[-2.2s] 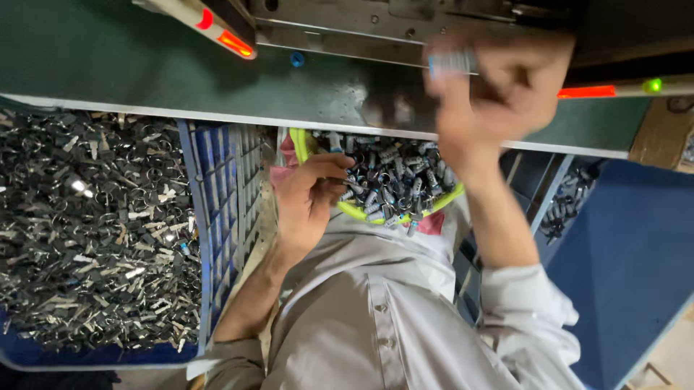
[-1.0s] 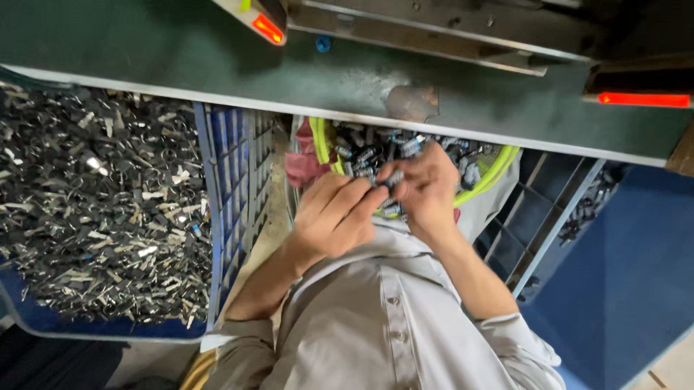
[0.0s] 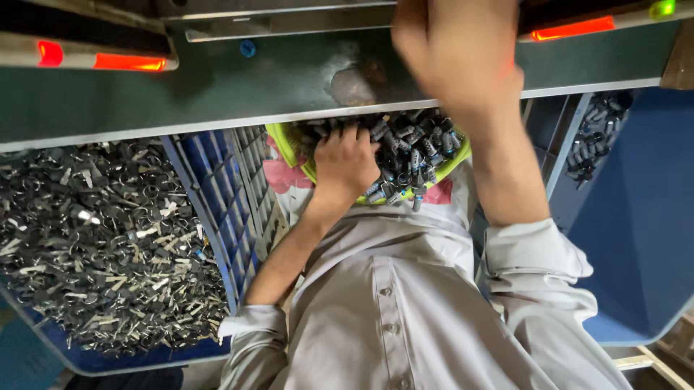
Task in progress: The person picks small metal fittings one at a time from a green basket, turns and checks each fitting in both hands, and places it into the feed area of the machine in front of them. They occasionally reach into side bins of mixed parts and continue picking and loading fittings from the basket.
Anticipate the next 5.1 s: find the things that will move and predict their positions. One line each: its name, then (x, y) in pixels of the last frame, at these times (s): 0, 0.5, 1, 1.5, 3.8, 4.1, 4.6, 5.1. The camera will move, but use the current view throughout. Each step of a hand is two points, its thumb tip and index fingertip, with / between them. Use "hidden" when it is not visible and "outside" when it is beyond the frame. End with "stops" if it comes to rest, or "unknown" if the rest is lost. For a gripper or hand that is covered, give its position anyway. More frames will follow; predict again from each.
small metal fitting: hidden (401, 162) (382, 160) (386, 166) hidden hidden hidden hidden
small metal fitting: hidden hidden hidden hidden hidden (408, 157) (387, 150) (411, 72)
left hand: (379, 145)/(368, 141) (384, 169)/(377, 158) (370, 181)/(362, 174) (358, 169)/(359, 160) (378, 160)/(385, 147) (378, 166)/(374, 155) (370, 161)/(372, 138) (354, 162)/(358, 145)
right hand: (417, 6)/(415, 0) (399, 160)/(410, 152) (381, 161)/(403, 150) (369, 177)/(402, 133) (400, 78)/(394, 64) (406, 166)/(420, 142) (393, 152)/(402, 134) (416, 68)/(450, 52)

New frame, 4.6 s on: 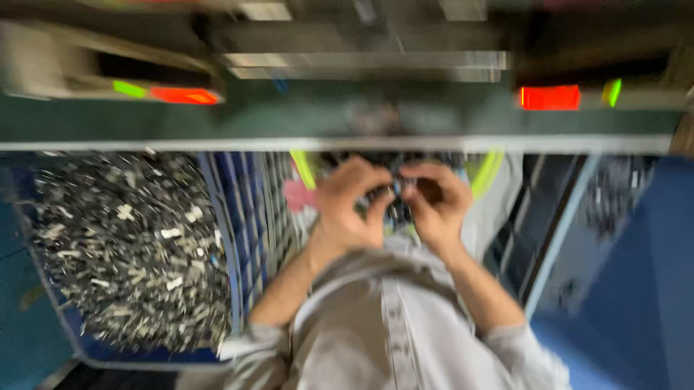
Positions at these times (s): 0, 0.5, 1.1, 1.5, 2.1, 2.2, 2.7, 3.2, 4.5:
small metal fitting: (399, 186) (424, 121) (375, 7) (375, 7) hidden hidden hidden hidden hidden
small metal fitting: hidden hidden hidden (362, 190) (372, 172) (370, 174) (394, 157) (408, 189) hidden
left hand: (381, 195)/(384, 175) (366, 195)/(371, 180) (340, 202)/(352, 204) (351, 193)/(342, 189) (348, 186)/(347, 179) (345, 193)/(347, 180) (153, 234)/(171, 225) (367, 216)/(373, 202) (351, 202)/(355, 183)
right hand: (405, 188)/(415, 173) (430, 118)/(459, 108) (385, 135)/(379, 112) (364, 203)/(368, 181) (379, 176)/(388, 163) (374, 177)/(382, 163) (393, 163)/(399, 143) (408, 183)/(419, 183) (382, 207)/(388, 199)

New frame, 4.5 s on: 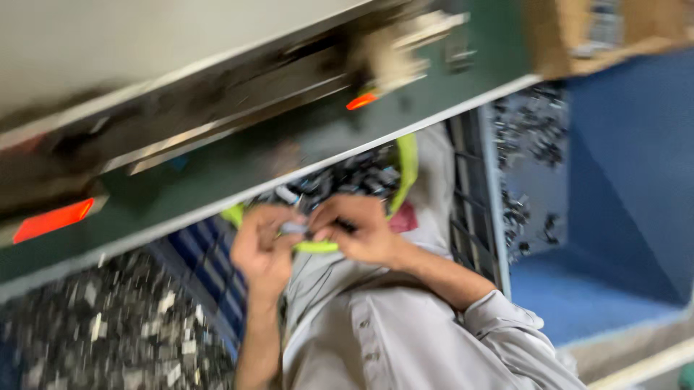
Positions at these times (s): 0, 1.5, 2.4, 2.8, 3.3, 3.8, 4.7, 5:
small metal fitting: (294, 227) (217, 68) hidden hidden hidden hidden hidden hidden
small metal fitting: hidden hidden (297, 216) (300, 191) hidden hidden hidden hidden
small metal fitting: hidden hidden hidden hidden hidden hidden (320, 203) (309, 137)
left hand: (295, 234)/(288, 216) (244, 261)/(265, 245) (285, 240)/(274, 234) (125, 383)/(105, 373) (332, 223)/(333, 213) (342, 213)/(339, 193) (301, 216)/(293, 208) (278, 223)/(272, 216)
right hand: (321, 227)/(321, 218) (255, 57)/(220, 60) (311, 216)/(316, 197) (296, 182)/(313, 165) (253, 87)/(256, 95) (268, 171)/(225, 148) (327, 193)/(327, 182) (318, 141)/(301, 146)

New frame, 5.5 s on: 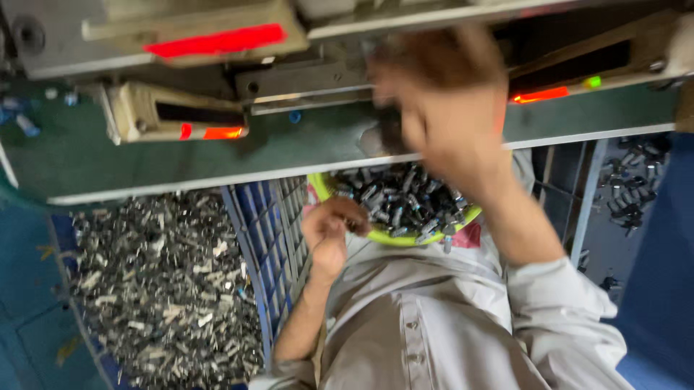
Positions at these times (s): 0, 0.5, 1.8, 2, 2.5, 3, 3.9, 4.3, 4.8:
small metal fitting: (397, 88) (375, 42) hidden hidden hidden hidden hidden hidden hidden
small metal fitting: hidden (388, 203) (388, 27) hidden hidden hidden hidden hidden hidden
small metal fitting: hidden hidden hidden hidden hidden hidden (403, 210) (409, 201) (441, 164)
left hand: (332, 223)/(356, 221) (387, 208)/(379, 195) (373, 244)/(375, 221) (375, 233)/(379, 219) (369, 217)/(364, 210) (372, 221)/(369, 213) (397, 232)/(394, 194) (383, 211)/(382, 204) (375, 204)/(373, 198)
right hand: (400, 105)/(386, 93) (400, 205)/(400, 192) (466, 180)/(464, 175) (485, 193)/(496, 185) (410, 212)/(410, 192) (487, 195)/(529, 181) (408, 209)/(417, 200) (407, 201)/(429, 187) (437, 166)/(466, 159)

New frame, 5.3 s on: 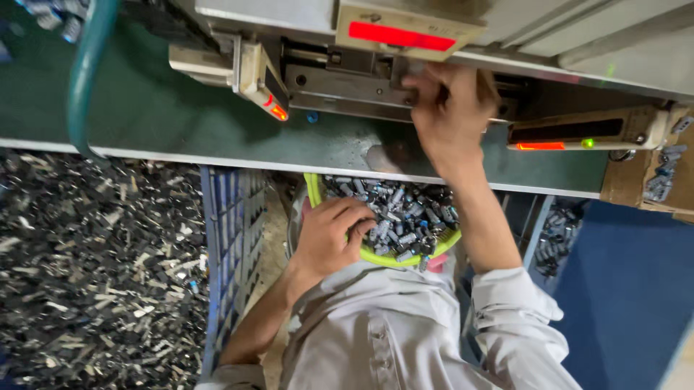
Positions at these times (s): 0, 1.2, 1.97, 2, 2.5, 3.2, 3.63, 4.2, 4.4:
small metal fitting: hidden hidden hidden hidden (390, 233) (410, 217) (411, 169) (412, 75) (412, 75)
left hand: (369, 226)/(367, 220) (390, 158)/(402, 151) (313, 220)/(309, 216) (316, 222)/(313, 218) (385, 236)/(381, 226) (369, 245)/(368, 242) (327, 237)/(338, 241) (346, 227)/(337, 218) (360, 221)/(357, 212)
right hand: (434, 93)/(434, 91) (409, 236)/(406, 233) (362, 232)/(358, 217) (364, 231)/(360, 218) (406, 222)/(398, 221) (407, 213)/(416, 211) (432, 87)/(431, 85) (358, 227)/(361, 211) (380, 225)/(376, 220)

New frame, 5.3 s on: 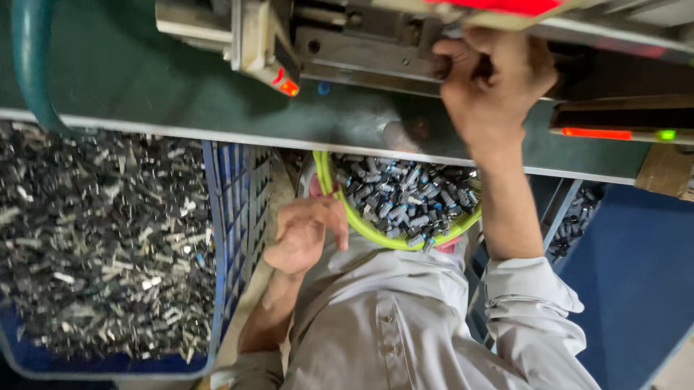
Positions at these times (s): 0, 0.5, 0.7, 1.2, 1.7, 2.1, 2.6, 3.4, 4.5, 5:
small metal fitting: (452, 32) (482, 112) (407, 199) (464, 201) (611, 185) hidden hidden hidden hidden hidden
small metal fitting: hidden hidden hidden hidden (369, 207) (385, 207) (405, 207) (469, 50) (451, 31) hidden
left hand: (292, 238)/(340, 230) (377, 191)/(373, 184) (387, 194)/(383, 184) (384, 192)/(391, 183) (366, 226)/(391, 217) (387, 238)/(403, 233) (394, 213)/(399, 199) (347, 217)/(368, 214) (362, 224)/(362, 213) (364, 221)/(365, 213)
right hand: (470, 33)/(473, 33) (481, 98)/(493, 107) (424, 197)/(436, 201) (458, 201)/(476, 202) (607, 193)/(626, 206) (618, 189)/(645, 188) (417, 208)/(418, 202) (475, 75)/(493, 74) (388, 184)/(405, 177) (460, 77)/(473, 86)

